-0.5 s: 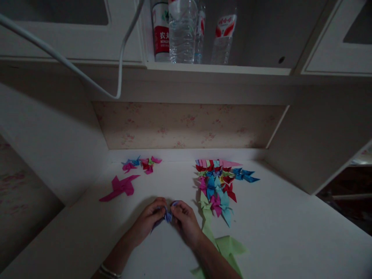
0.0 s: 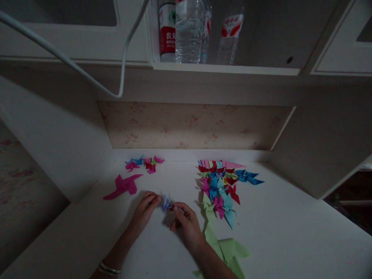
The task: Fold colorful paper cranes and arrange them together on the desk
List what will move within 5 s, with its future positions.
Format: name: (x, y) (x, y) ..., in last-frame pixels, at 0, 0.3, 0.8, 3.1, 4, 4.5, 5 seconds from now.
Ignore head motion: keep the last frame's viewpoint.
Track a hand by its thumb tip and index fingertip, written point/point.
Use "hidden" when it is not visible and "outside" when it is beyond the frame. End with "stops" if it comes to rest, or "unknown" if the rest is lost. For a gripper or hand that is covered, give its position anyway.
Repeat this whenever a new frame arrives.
lavender paper crane: (167, 204) (166, 203) (165, 203) (239, 217) (239, 212) stops
left hand: (160, 197)/(162, 201) (165, 202)/(165, 205) (162, 200)/(163, 202) (246, 213)/(246, 209) (157, 203)/(156, 205) (153, 202)/(153, 204) (153, 202)/(157, 203)
right hand: (175, 207)/(171, 207) (171, 211)/(167, 209) (168, 216)/(164, 211) (164, 226)/(163, 232) (165, 222)/(160, 225) (149, 178)/(150, 172) (146, 176)/(147, 170)

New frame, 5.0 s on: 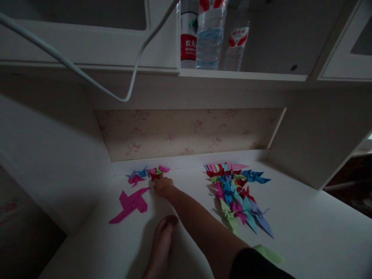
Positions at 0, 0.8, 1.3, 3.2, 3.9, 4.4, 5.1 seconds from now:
small magenta paper crane: (159, 180) (160, 178) (168, 198) hidden (268, 174) stops
right hand: (154, 188)/(155, 181) (159, 184)/(160, 180) (177, 198)/(168, 199) unknown

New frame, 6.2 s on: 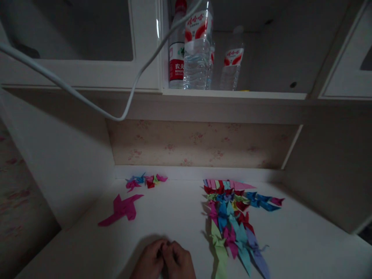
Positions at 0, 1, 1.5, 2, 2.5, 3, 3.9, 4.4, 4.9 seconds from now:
small light green paper crane: (156, 180) (156, 180) (156, 180) (156, 180) (158, 179) (160, 183) (181, 257) (195, 257) (198, 262)
left hand: (166, 251)/(172, 253) (161, 186)/(160, 180) (155, 183)/(155, 184) (161, 183)/(158, 181) (158, 181)/(159, 183) (156, 184)/(156, 185) (169, 250)/(170, 246) (186, 248)/(186, 249) (190, 259)/(187, 257)

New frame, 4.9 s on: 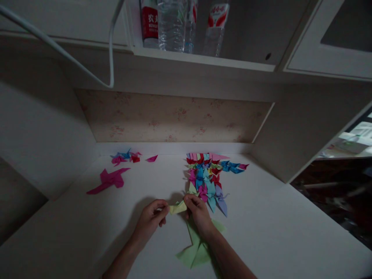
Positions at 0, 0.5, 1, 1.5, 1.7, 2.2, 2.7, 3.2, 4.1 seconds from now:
right hand: (185, 196)/(183, 203) (185, 196)/(183, 204) (186, 195)/(184, 201) (186, 198)/(185, 203) (187, 199)/(186, 202) (185, 200)/(184, 207) (184, 197)/(187, 211) (185, 199)/(184, 206) (189, 200)/(188, 205)

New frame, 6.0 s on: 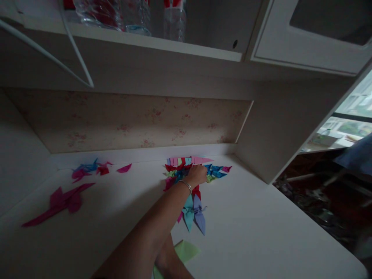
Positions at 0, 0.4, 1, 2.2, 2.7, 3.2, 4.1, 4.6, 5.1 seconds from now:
small magenta paper crane: (124, 169) (124, 169) (124, 169) (124, 169) (124, 169) (124, 169) (117, 181) (136, 227) (134, 219)
left hand: (208, 178)/(206, 175) (208, 178)/(206, 175) (162, 186)/(157, 195) (128, 233)/(114, 248) (127, 236)/(113, 249) (129, 234)/(117, 247) (118, 217)/(115, 233) (123, 230)/(129, 235) (119, 223)/(126, 222)
right hand: (146, 222)/(140, 225) (146, 222)/(139, 226) (147, 218)/(143, 234) (141, 225)/(140, 236) (139, 207)/(140, 213) (104, 181)/(109, 178) (107, 181)/(117, 189) (132, 231)/(141, 217) (137, 221)/(138, 225)

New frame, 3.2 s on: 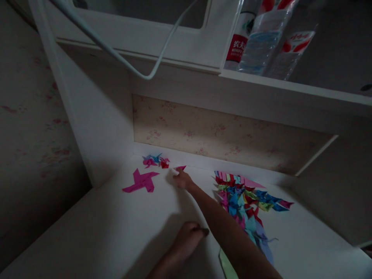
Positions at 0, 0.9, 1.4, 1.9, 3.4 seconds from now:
small magenta paper crane: (180, 168) (189, 179) (212, 228) (207, 219) (208, 218)
left hand: (207, 231)/(200, 238) (199, 212)/(194, 225) (211, 226)/(210, 233) (206, 218)/(203, 219) unknown
right hand: (174, 175)/(175, 173) (189, 177)/(194, 186) (222, 230)/(222, 221) (220, 223)/(215, 226) (219, 222)/(215, 230)

